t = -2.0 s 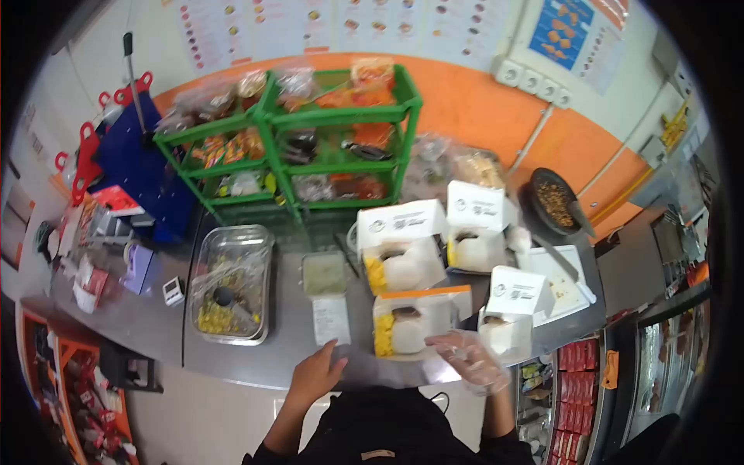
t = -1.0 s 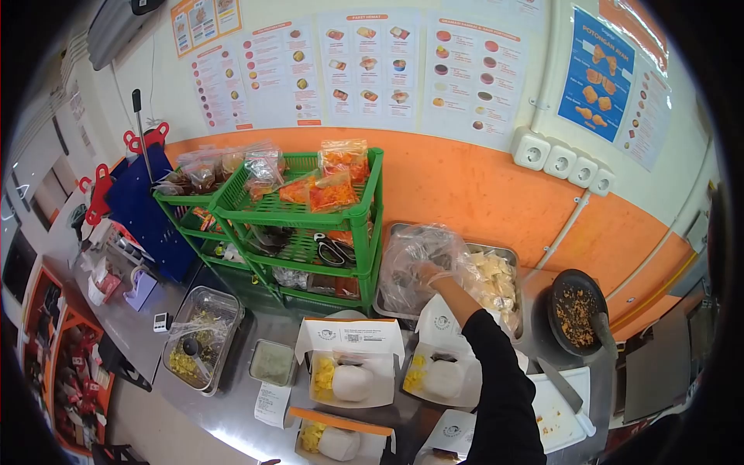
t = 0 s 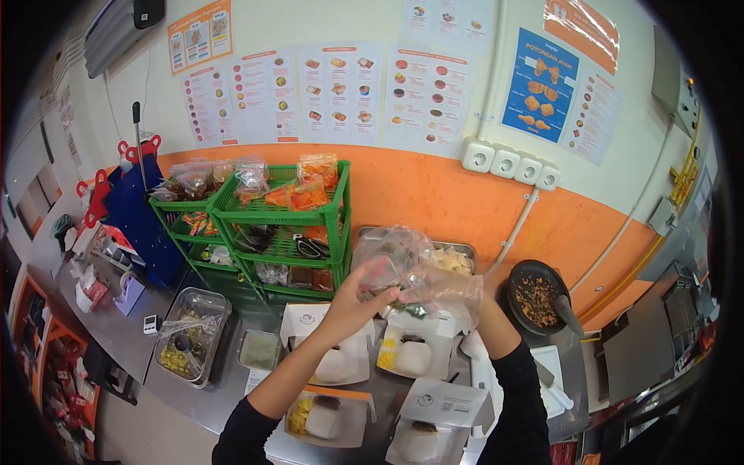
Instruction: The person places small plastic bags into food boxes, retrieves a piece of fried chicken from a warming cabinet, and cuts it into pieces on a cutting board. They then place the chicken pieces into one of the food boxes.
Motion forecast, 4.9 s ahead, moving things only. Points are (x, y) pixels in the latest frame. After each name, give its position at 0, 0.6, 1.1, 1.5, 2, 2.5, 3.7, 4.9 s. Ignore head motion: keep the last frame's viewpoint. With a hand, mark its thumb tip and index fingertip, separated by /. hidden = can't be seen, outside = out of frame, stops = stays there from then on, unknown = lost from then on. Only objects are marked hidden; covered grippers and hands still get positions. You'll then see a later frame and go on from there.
small plastic bag of greens: (384, 291) (357, 313) (379, 318) (364, 317) (346, 316) (331, 342) stops
small plastic bag of greens: (413, 307) (434, 309) (409, 313) (428, 313) (413, 335) hidden (418, 338) (416, 337)
left hand: (393, 288)/(386, 263) (353, 292)/(353, 288) (381, 306)/(376, 308) (371, 249)/(366, 246) (346, 313)/(347, 313) (318, 338)/(326, 341) (331, 333)/(340, 335) (328, 342)/(336, 341)
right hand: (400, 297)/(395, 292) (438, 287)/(426, 290) (399, 311)/(391, 303) (428, 314)/(420, 305) (421, 343)/(413, 334) (417, 339)/(415, 335) (415, 361)/(416, 347) (437, 337)/(432, 325)

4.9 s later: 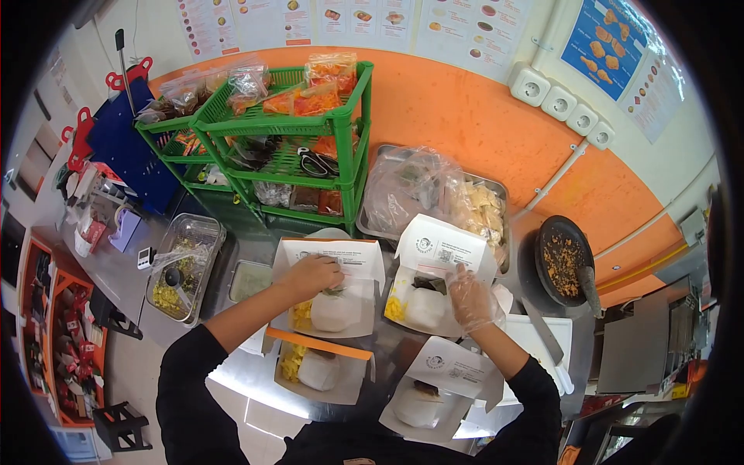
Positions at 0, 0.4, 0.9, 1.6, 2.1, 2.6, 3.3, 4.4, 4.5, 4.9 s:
small plastic bag of greens: hidden hidden hidden hidden (423, 198) (442, 197) (391, 439) (325, 354) stops
small plastic bag of greens: hidden hidden hidden hidden (426, 195) (450, 194) (414, 425) (422, 395) stops
left hand: (330, 281)/(340, 279) (329, 282)/(330, 282) (323, 297)/(327, 289) (228, 385)/(229, 371) (227, 382)/(227, 369) (249, 393)/(249, 372) (388, 452)/(387, 435) (312, 370)/(309, 366) (315, 369)/(312, 366) (318, 374)/(315, 363)
right hand: (457, 288)/(454, 273) (433, 288)/(432, 285) (429, 288)/(431, 284) (409, 173)/(410, 171) (418, 168)/(422, 170) (460, 170)/(458, 177) (428, 430)/(425, 428) (425, 417)/(425, 412) (427, 414)/(427, 409) (428, 415)/(434, 403)

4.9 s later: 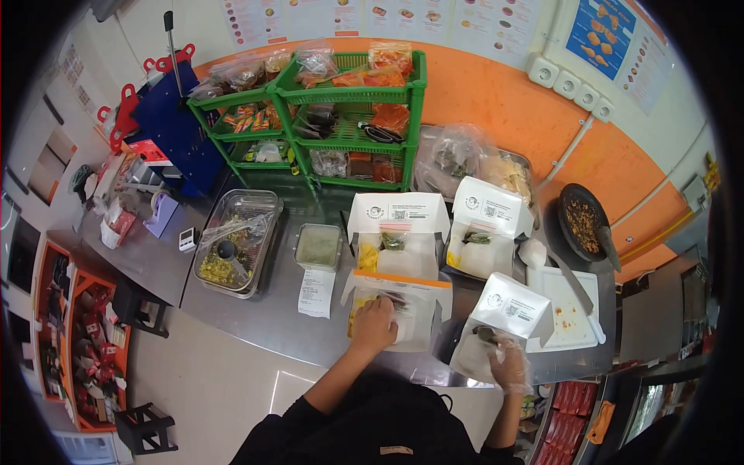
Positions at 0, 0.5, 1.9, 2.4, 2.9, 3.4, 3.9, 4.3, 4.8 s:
small bag of orange sauce: (385, 77) (385, 77) hidden hidden hidden (301, 75) (271, 233) (280, 255) (280, 256)
left hand: (392, 322)/(389, 310) (356, 371)/(365, 349) unknown
right hand: (494, 352)/(498, 339) (501, 326)/(502, 304) unknown

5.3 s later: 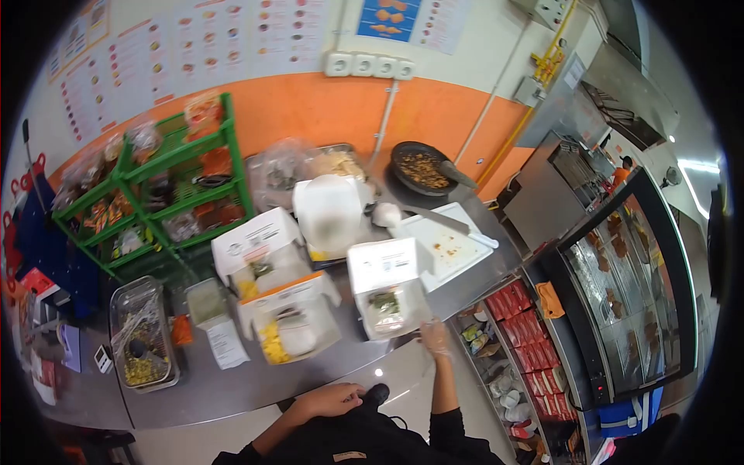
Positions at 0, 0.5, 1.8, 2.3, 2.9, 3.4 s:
piece of fried chicken: hidden hidden (645, 232) (643, 235) (639, 245) (630, 234)
left hand: (361, 402)/(363, 391) (416, 352)/(401, 350) (522, 270)/(515, 270) (528, 276)/(519, 274) stops
right hand: (420, 322)/(429, 318) (514, 296)/(509, 292) (646, 245)/(651, 245) (644, 235)/(649, 240) (649, 245)/(650, 257) (640, 233)/(639, 232)

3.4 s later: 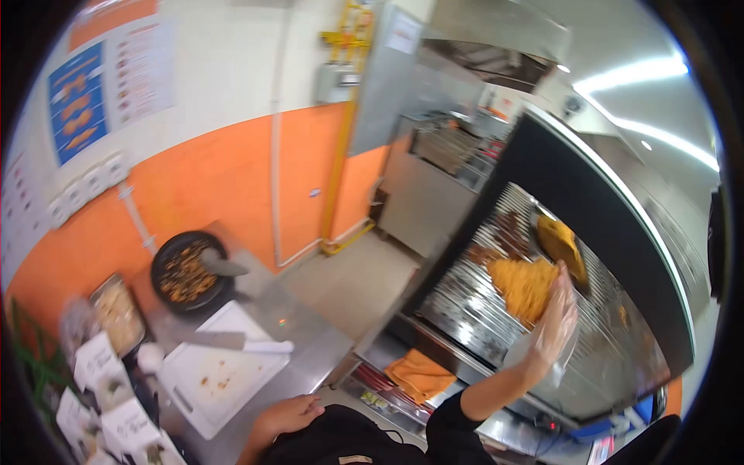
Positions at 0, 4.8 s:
piece of fried chicken: (523, 287) (170, 284)

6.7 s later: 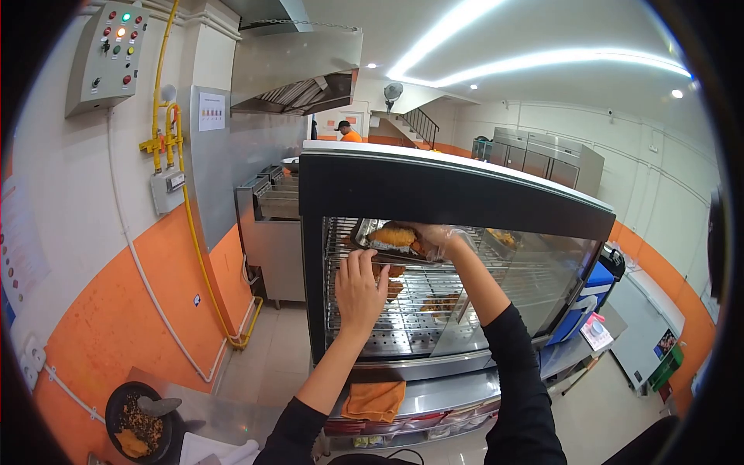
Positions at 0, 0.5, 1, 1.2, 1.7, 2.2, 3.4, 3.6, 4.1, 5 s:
piece of fried chicken: (393, 236) (412, 253) (494, 299) (520, 352) (525, 394) (482, 385) (136, 442) (134, 444) (137, 446) outside
sliding glass cabinet door: (511, 293) (511, 293) (511, 293) (511, 293) (499, 290) (406, 285) hidden hidden hidden hidden
knife with white handle: (230, 456) (230, 456) (230, 456) (230, 456) (230, 456) (230, 456) (230, 456) (230, 456) (230, 456) (215, 461)
left hand: (387, 268)/(372, 252) (395, 266)/(368, 255) (396, 253)/(374, 242) (422, 269)/(405, 248) (461, 307)/(450, 287) (377, 311)/(354, 300) outside outside outside outside
right hand: (397, 218)/(402, 222) (413, 229)/(426, 244) (504, 278)/(495, 296) (533, 335)/(514, 344) (535, 380)/(520, 384) (485, 371)/(473, 381) (129, 431)/(144, 430) (129, 434)/(144, 429) (131, 439)/(133, 421) outside/(205, 457)

